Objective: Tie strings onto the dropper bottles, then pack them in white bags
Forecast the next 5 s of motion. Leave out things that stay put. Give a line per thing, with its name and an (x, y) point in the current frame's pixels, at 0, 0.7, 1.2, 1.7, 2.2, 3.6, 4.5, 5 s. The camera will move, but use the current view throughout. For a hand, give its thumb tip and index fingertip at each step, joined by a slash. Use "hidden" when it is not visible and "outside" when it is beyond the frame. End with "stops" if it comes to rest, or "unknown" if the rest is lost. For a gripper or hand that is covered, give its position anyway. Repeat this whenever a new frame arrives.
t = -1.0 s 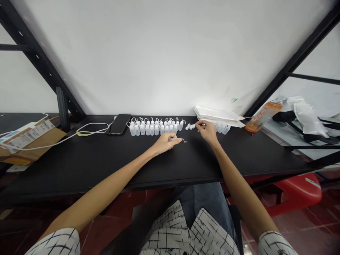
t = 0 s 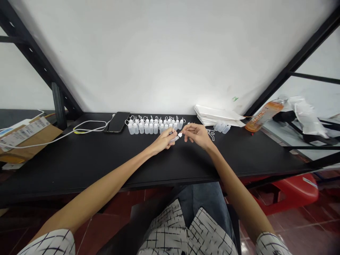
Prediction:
left hand: (180, 132)/(175, 136) (174, 128)/(172, 135) (174, 128)/(170, 135) (173, 128)/(170, 135) (172, 128)/(170, 135) (174, 129)/(171, 136) (177, 135)/(177, 133) (178, 134)/(177, 139)
right hand: (182, 132)/(183, 132) (180, 138)/(180, 136) (177, 138)/(176, 140) (176, 140)/(176, 138) (175, 139)/(175, 138) (176, 138)/(176, 140) (181, 130)/(178, 132) (185, 130)/(184, 133)

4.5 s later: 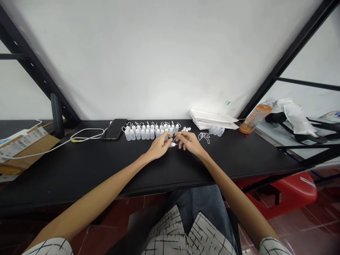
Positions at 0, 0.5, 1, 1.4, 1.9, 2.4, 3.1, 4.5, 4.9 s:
left hand: (173, 139)/(173, 137) (174, 139)/(173, 144) (174, 141)/(174, 145) (174, 142)/(173, 145) (173, 142)/(173, 146) (174, 141)/(172, 146) (174, 143)/(172, 147) (175, 145)/(171, 148) (177, 146)/(172, 148)
right hand: (176, 134)/(174, 137) (180, 134)/(179, 137) (178, 139)/(177, 138) (177, 140)/(176, 140) (177, 141)/(176, 140) (177, 141)/(176, 140) (177, 143)/(175, 138) (180, 136)/(181, 138) (179, 136)/(180, 139)

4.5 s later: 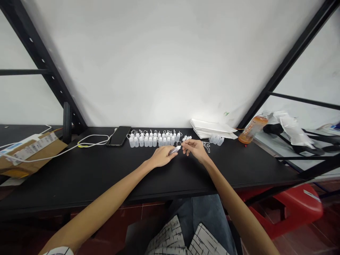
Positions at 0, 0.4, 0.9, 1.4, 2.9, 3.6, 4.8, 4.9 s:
small translucent dropper bottle: (175, 150) (176, 151) (178, 143) stops
white nozzle cap: (178, 147) (179, 149) (181, 140) (178, 138) stops
small translucent dropper bottle: hidden hidden hidden hidden (216, 139) (218, 139) (174, 152) (173, 152)
right hand: (182, 145)/(182, 147) (181, 145)/(182, 148) (182, 136)/(182, 139) (179, 136)/(178, 138) (215, 138)/(216, 135) (214, 134)/(214, 134) (205, 146)/(205, 148) (206, 144)/(206, 145)

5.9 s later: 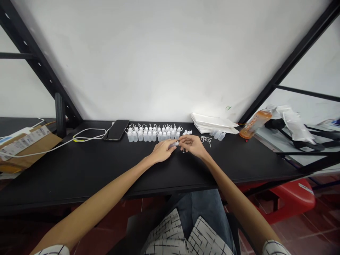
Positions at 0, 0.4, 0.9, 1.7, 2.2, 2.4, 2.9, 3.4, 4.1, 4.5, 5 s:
left hand: (176, 147)/(179, 141) (176, 146)/(179, 140) (177, 147)/(180, 142) (177, 146)/(179, 139) (177, 147)/(180, 145) (177, 149)/(180, 146) (177, 148)/(179, 145) (176, 149)/(179, 149) (176, 149)/(180, 148) (176, 148)/(180, 146) (175, 149)/(178, 150)

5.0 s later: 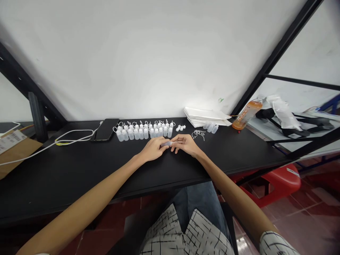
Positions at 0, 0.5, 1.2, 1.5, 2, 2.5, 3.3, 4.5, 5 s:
left hand: (168, 145)/(171, 146) (167, 147)/(170, 148) (169, 145)/(171, 145) (168, 146)/(171, 145) (169, 147)/(171, 148) (168, 145)/(172, 144) (167, 142)/(169, 136) stops
right hand: (171, 145)/(171, 143) (170, 146)/(172, 145) (169, 146)/(171, 143) (169, 146)/(171, 144) (171, 147)/(171, 145) (171, 144)/(171, 143) (170, 140)/(171, 142) (171, 138)/(172, 142) (170, 143)/(169, 141)

